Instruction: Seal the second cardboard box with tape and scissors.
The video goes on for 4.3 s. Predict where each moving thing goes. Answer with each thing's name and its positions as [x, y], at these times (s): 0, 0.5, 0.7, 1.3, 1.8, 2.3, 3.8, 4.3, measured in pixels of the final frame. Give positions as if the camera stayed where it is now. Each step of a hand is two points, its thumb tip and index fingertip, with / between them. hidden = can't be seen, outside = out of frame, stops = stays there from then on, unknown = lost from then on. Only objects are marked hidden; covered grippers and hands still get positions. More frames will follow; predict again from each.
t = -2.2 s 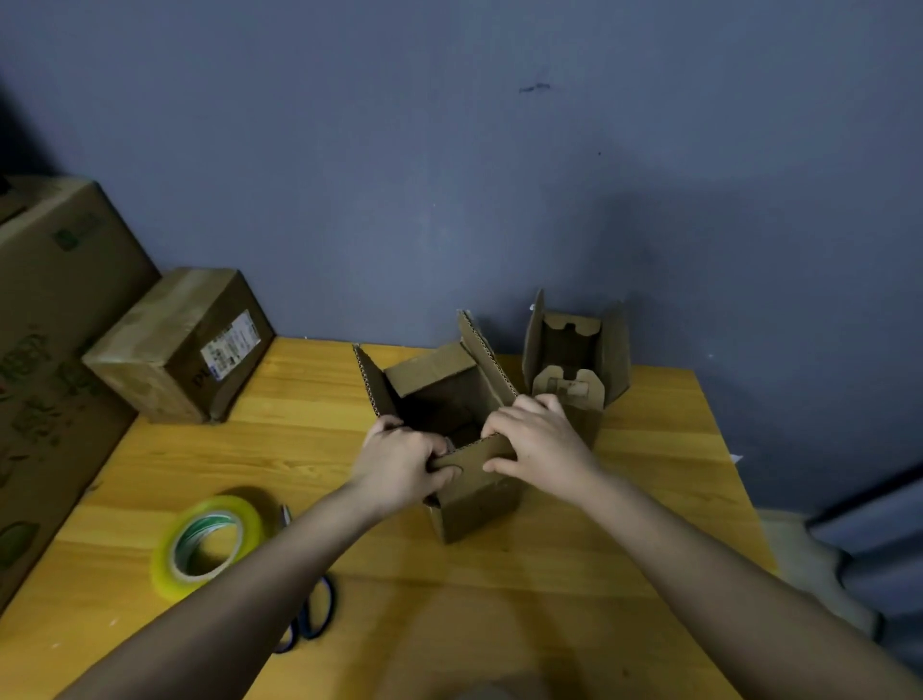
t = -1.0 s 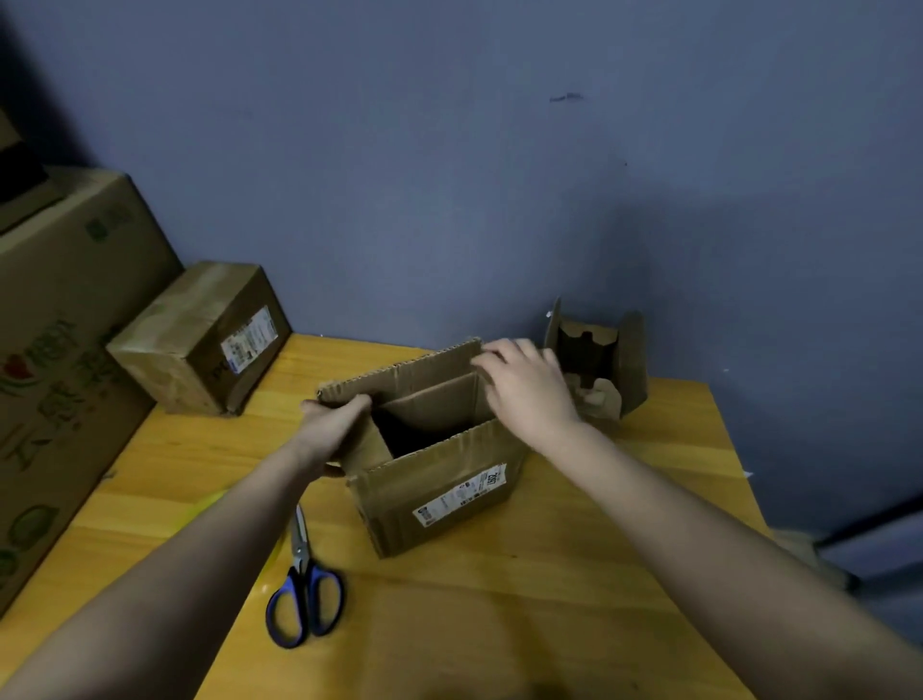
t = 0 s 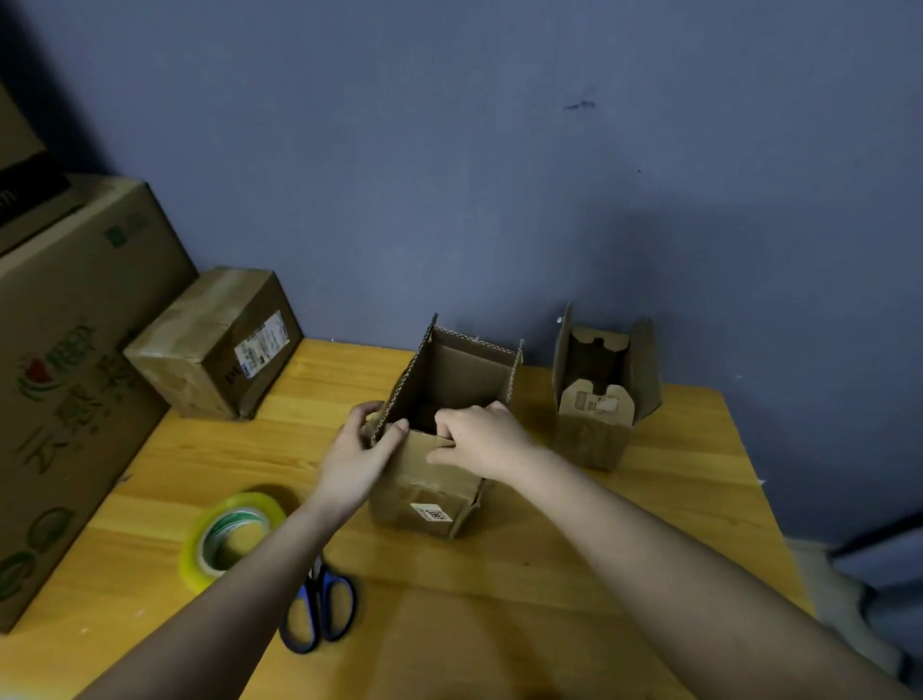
brown cardboard box with taped flaps: [444, 433] [473, 437] [476, 438] [480, 438] [484, 440] stops
left hand: [405, 416]/[386, 398] [413, 434]/[400, 404] [423, 437]/[414, 388] [439, 445]/[423, 417] [472, 387]/[476, 325] [478, 387]/[482, 360] [463, 432]/[430, 395] [462, 432]/[433, 393]
right hand: [426, 450]/[446, 442] [487, 443]/[481, 421] [482, 458]/[475, 430] [497, 433]/[492, 384] [494, 394]/[502, 334] [500, 402]/[501, 388] [504, 441]/[530, 406] [503, 444]/[531, 410]

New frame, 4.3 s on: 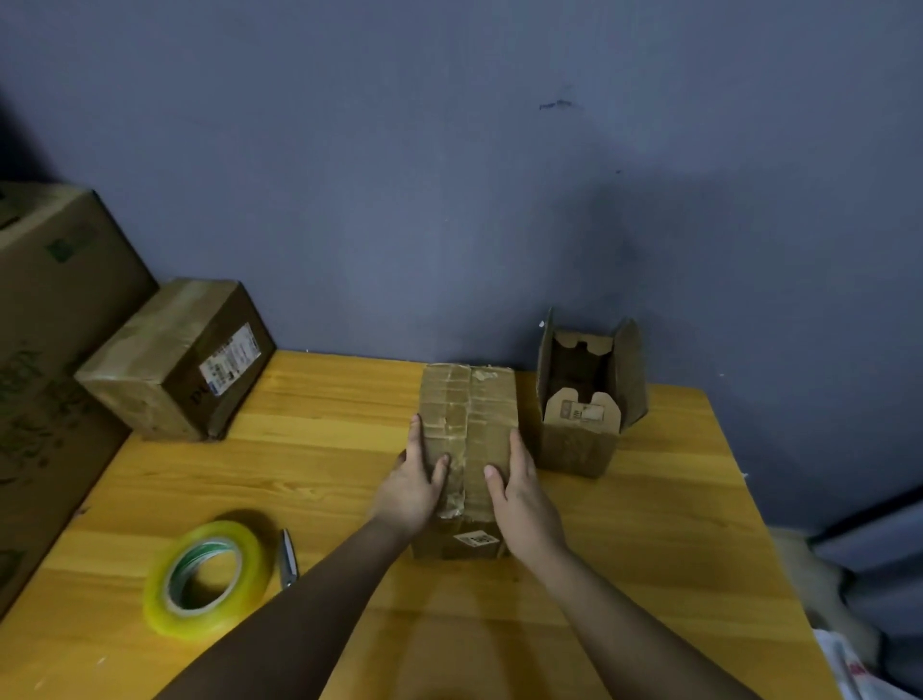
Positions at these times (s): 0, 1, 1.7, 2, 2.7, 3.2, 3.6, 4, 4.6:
yellow packing tape roll: [205, 579] [205, 579] [205, 579] [205, 579] [159, 585] [176, 575] [171, 550] [157, 502] [143, 499]
left hand: [443, 449]/[412, 408] [475, 466]/[464, 412] [436, 430]/[454, 423] [426, 423]/[434, 407] [248, 548]/[239, 530] [229, 610]/[221, 583] [222, 562]/[208, 564] [222, 528]/[237, 510] [215, 503]/[263, 461]
right hand: [487, 460]/[514, 422] [471, 442]/[473, 403] [481, 425]/[469, 402] [490, 413]/[481, 395] [269, 541]/[264, 527] [252, 549]/[270, 541] [231, 525]/[277, 490] [226, 495]/[243, 440] [227, 484]/[245, 438]

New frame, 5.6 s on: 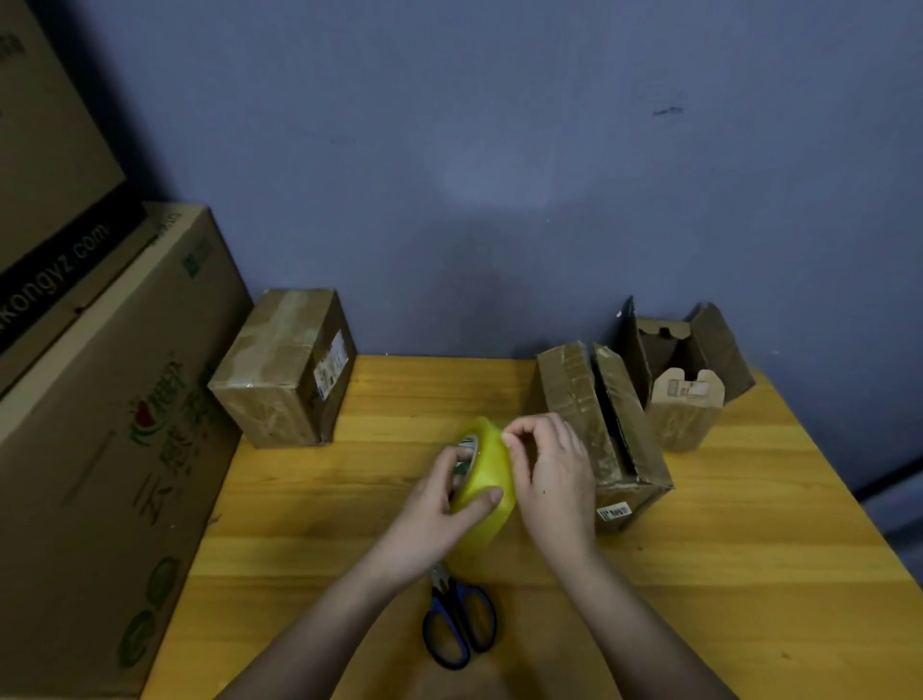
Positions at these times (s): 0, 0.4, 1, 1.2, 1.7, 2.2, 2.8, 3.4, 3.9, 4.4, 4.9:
yellow packing tape roll: [482, 482] [478, 492] [479, 494] [483, 496] [493, 493] [472, 496] [489, 520] [464, 493] [471, 498] [499, 503] [549, 501]
left hand: [500, 487]/[488, 454] [489, 462]/[490, 456] [506, 452]/[480, 455] [509, 455]/[486, 454] [509, 476]/[490, 467] [491, 442]/[478, 446] [502, 477]/[516, 502] [488, 444]/[487, 459] [490, 452]/[496, 469] [484, 461]/[495, 493] [511, 427]/[504, 408]
right hand: [512, 430]/[509, 436] [507, 438]/[508, 441] [506, 437]/[506, 403] [509, 427]/[507, 426] [525, 399]/[534, 404] [513, 394]/[519, 400] [530, 373]/[533, 379] [531, 350]/[533, 355] [487, 346]/[490, 348] [530, 346]/[530, 348] [627, 350]/[627, 350]

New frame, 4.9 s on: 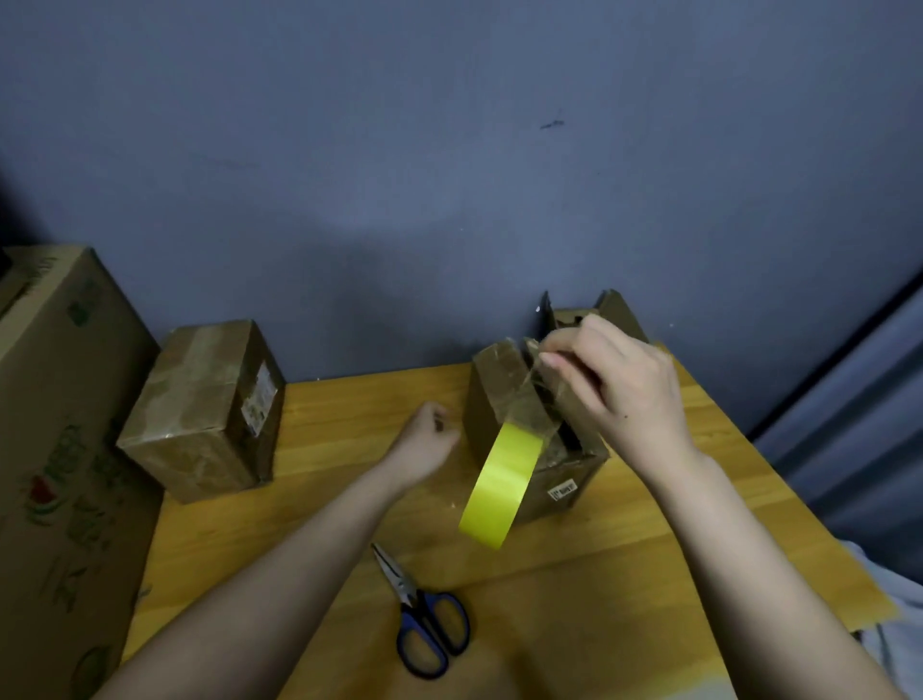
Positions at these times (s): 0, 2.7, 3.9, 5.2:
brown cardboard box with taped flaps: [535, 430] [558, 470] [545, 463] [545, 463]
yellow packing tape roll: [500, 485] [619, 502] [555, 459] [544, 467]
left hand: [456, 429]/[446, 412] [531, 448]/[539, 422] [579, 446]/[556, 448] [569, 440]/[566, 435]
right hand: [547, 341]/[548, 340] [596, 343]/[586, 347] [517, 295]/[514, 297] [500, 383]/[496, 392]

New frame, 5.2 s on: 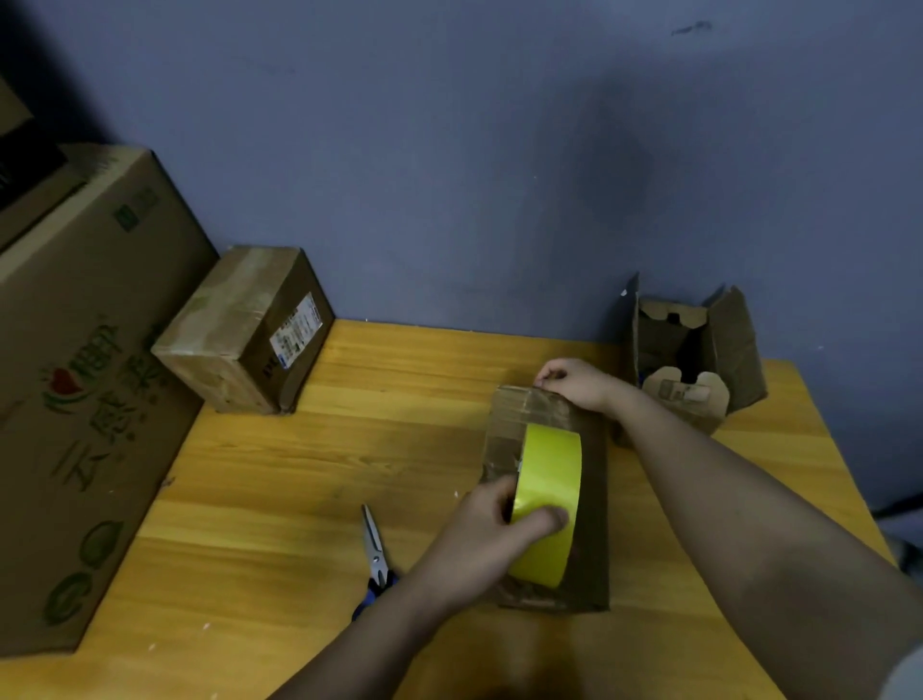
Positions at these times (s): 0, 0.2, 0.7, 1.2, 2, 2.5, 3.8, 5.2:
brown cardboard box with taped flaps: [548, 498] [548, 498] [548, 498] [547, 507] [541, 512] [537, 514] [536, 521] [520, 450]
yellow packing tape roll: [545, 504] [543, 504] [537, 501] [544, 509] [545, 538] [540, 568] [536, 552] [510, 533]
left hand: [566, 498]/[566, 488] [556, 480]/[566, 489] [551, 464]/[560, 479] [562, 481]/[572, 486] [557, 491]/[562, 505] [554, 501]/[567, 531] [563, 531]/[561, 512] [543, 467]/[552, 507]
right hand: [536, 380]/[530, 387] [540, 383]/[532, 388] [542, 402]/[540, 412] [559, 379]/[546, 393] [557, 392]/[544, 398] [563, 394]/[548, 392] [540, 497]/[535, 428] [528, 429]/[521, 383]

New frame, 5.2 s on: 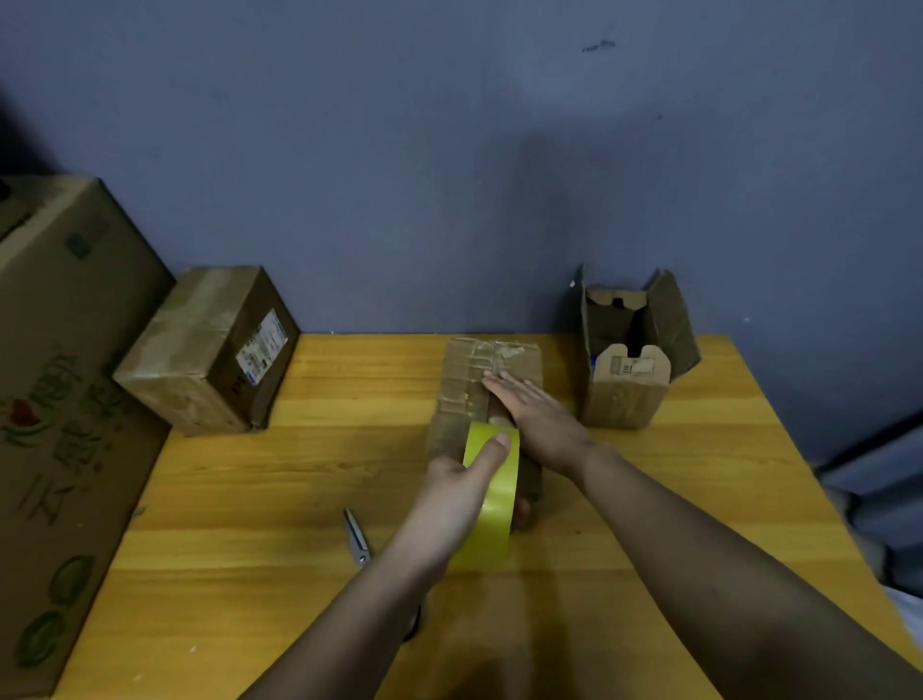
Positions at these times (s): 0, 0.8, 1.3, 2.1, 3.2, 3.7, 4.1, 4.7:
brown cardboard box with taped flaps: [487, 426] [481, 428] [479, 431] [480, 429] [482, 411] stops
yellow packing tape roll: [485, 497] [469, 541] [460, 561] [463, 563] [480, 551] [476, 547] [480, 537] [483, 554]
left hand: [508, 433]/[520, 470] [498, 494]/[506, 520] [492, 502]/[499, 520] [487, 518]/[496, 524] [510, 495]/[512, 514] [503, 509]/[505, 524] [460, 497]/[469, 511] [380, 564]/[335, 560]
right hand: [496, 412]/[485, 371] [505, 414]/[480, 376] [477, 423]/[479, 380] [443, 430]/[471, 379] [442, 415]/[468, 366] [442, 413]/[467, 365] [445, 404]/[465, 357] [449, 422]/[456, 387]

